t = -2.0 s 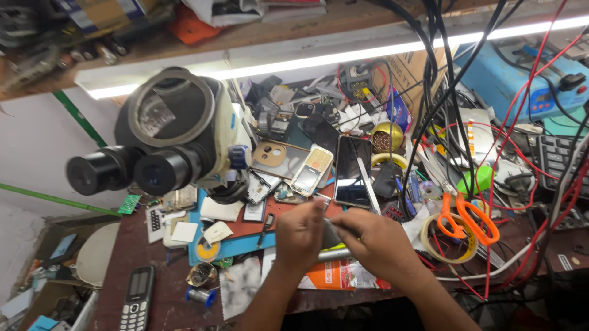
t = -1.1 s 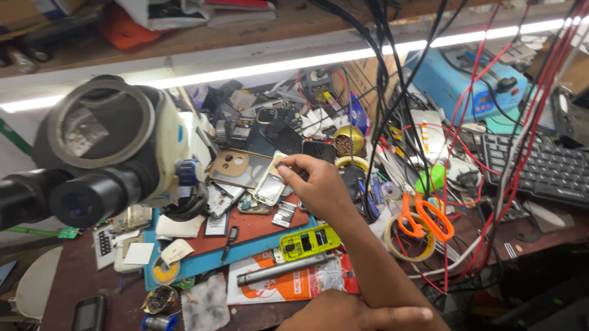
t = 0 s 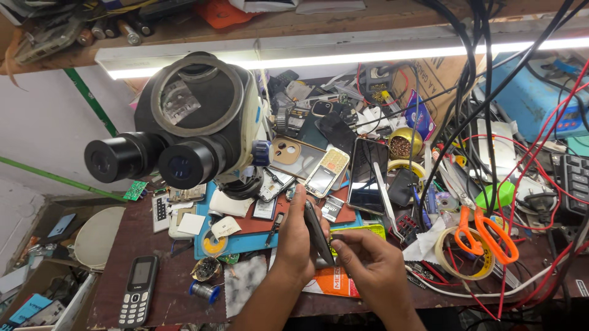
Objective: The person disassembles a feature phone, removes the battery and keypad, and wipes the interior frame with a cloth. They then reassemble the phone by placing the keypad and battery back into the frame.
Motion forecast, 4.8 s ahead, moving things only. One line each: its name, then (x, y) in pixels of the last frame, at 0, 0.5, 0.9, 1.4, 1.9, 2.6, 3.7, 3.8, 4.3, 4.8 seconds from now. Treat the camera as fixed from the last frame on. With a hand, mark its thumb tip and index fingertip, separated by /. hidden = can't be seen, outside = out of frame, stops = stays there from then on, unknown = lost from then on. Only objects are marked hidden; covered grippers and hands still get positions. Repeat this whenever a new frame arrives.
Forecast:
dark grey feature phone: (318, 232) (292, 228) (294, 227) (291, 227) (296, 235) (342, 242) hidden hidden hidden (347, 231)
small thin metal pry blade: (330, 240) (321, 253) (321, 250) (319, 251) hidden hidden hidden hidden hidden hidden
left hand: (296, 188)/(310, 206) (256, 193)/(282, 208) (259, 193)/(285, 208) (254, 193)/(280, 208) (261, 207)/(284, 216) (313, 201)/(338, 208) outside/(254, 114) outside/(254, 119) (237, 303)/(265, 138) (326, 226)/(320, 189)
right hand: (336, 245)/(334, 239) (326, 261)/(327, 251) (327, 258)/(328, 249) (324, 259)/(327, 251) (325, 257)/(328, 249) (332, 265)/(334, 226) (352, 256)/(354, 233) (353, 256)/(355, 232) (346, 257)/(349, 227) (340, 241)/(350, 213)

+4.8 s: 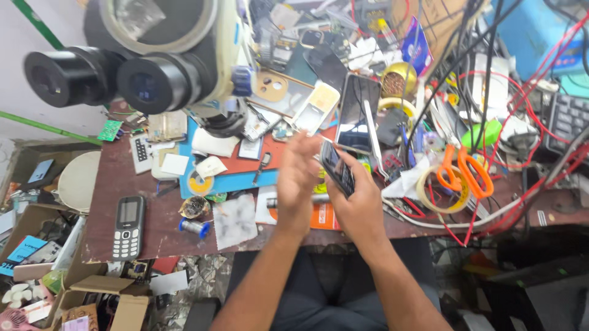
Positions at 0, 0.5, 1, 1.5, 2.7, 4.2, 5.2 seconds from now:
dark grey feature phone: (337, 169) (300, 161) (313, 174) (299, 167) (406, 330) (294, 178) (289, 178)
small thin metal pry blade: hidden hidden hidden (321, 177) hidden (310, 193) (307, 192)
left hand: (316, 164)/(310, 126) (298, 156)/(298, 134) (297, 161)/(314, 155) (262, 133)/(289, 140) outside/(420, 327) (267, 140)/(280, 143) (256, 145)/(271, 149)
right hand: (329, 180)/(341, 152) (358, 187)/(343, 165) (336, 177)/(338, 163) (325, 183)/(325, 169) (320, 111)/(320, 105) (314, 200)/(315, 192) (312, 203)/(310, 189)

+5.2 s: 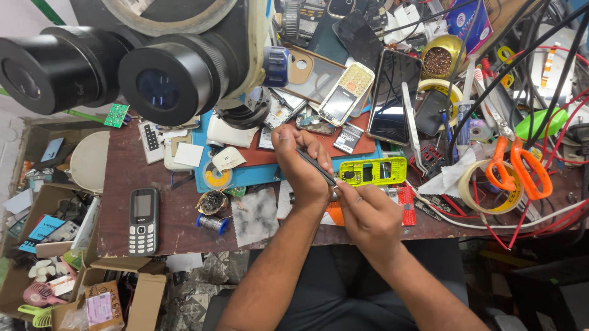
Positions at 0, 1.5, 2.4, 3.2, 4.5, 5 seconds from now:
dark grey feature phone: (317, 167) (309, 169) (327, 155) (347, 146) (318, 144) (322, 149)
small thin metal pry blade: (336, 183) (340, 171) (350, 163) hidden hidden (340, 166)
left hand: (281, 131)/(296, 135) (263, 158)/(280, 149) (283, 136)/(303, 131) (321, 106)/(328, 101) (291, 118)/(302, 106) (291, 115)/(302, 105)
right hand: (341, 195)/(341, 181) (337, 180)/(341, 167) (350, 171)/(356, 159) (356, 165)/(364, 146) (345, 159)/(344, 149) (344, 169)/(345, 162)

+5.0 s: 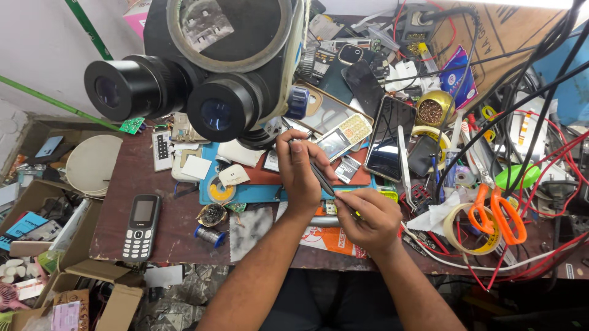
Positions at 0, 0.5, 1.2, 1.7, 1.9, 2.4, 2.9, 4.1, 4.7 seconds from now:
dark grey feature phone: (320, 177) (317, 176) (317, 179) (331, 184) (331, 185) (326, 185) (330, 184) (366, 193) (356, 195)
small thin metal pry blade: (335, 195) (331, 192) hidden hidden hidden hidden hidden hidden (379, 195)
left hand: (296, 143)/(306, 135) (303, 147)/(305, 141) (290, 143)/(300, 144) (303, 150)/(316, 144) (310, 159)/(322, 151) (312, 169)/(319, 157) (317, 152)/(329, 155) (375, 211)/(374, 176) (376, 198)/(363, 189)
right hand: (338, 198)/(340, 191) (335, 200)/(337, 191) (333, 204)/(336, 192) (350, 207)/(352, 196) (354, 208)/(357, 194) (343, 209)/(345, 197) (345, 209)/(340, 204) (369, 201)/(369, 184) (387, 203)/(387, 186)

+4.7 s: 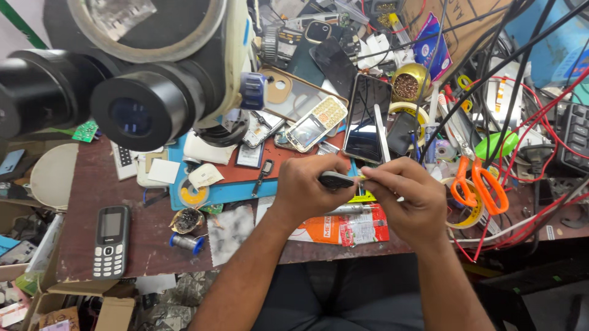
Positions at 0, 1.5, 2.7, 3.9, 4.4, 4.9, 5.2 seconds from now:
dark grey feature phone: (336, 180) (336, 188) (345, 184) (331, 163) (326, 162) (332, 158) (329, 156)
small thin metal pry blade: (359, 178) (347, 184) (348, 178) hidden hidden hidden hidden
left hand: (356, 181)/(342, 174) (353, 196)/(335, 185) (360, 181)/(344, 170) (328, 143)/(351, 146) (326, 140)/(342, 154) (321, 140)/(341, 155) (328, 138)/(346, 144)
right hand: (368, 185)/(366, 168) (352, 192)/(353, 181) (357, 187)/(360, 174) (324, 178)/(339, 142) (316, 173)/(337, 144) (318, 172)/(340, 146) (334, 158)/(346, 130)

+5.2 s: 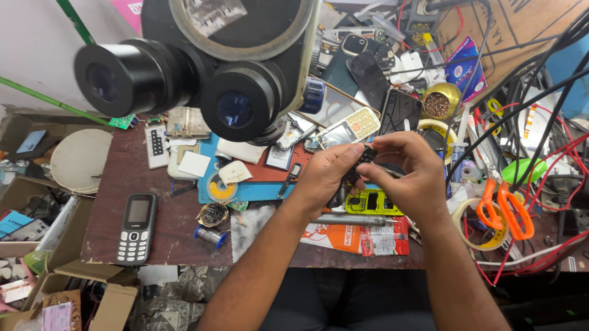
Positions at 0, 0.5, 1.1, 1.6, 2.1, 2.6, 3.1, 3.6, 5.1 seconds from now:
dark grey feature phone: (357, 165) (358, 175) (350, 172) (347, 170) (346, 164) (343, 172) (345, 181) (355, 182) (349, 162)
small thin metal pry blade: hidden hidden (371, 166) (364, 171) (356, 177) (354, 178) hidden hidden hidden
left hand: (358, 148)/(373, 155) (362, 151)/(376, 151) (343, 141)/(340, 128) (342, 148)/(330, 136) (352, 155)/(336, 140) (352, 157)/(338, 142) (350, 155)/(339, 142) (346, 162)/(332, 146) (361, 169)/(342, 160)
right hand: (362, 169)/(377, 142) (388, 153)/(394, 147) (373, 183)/(375, 174) (366, 186)/(370, 178) (357, 184)/(363, 178) (355, 187)/(358, 177) (363, 195)/(355, 180) (369, 197)/(372, 182) (360, 190)/(360, 182)

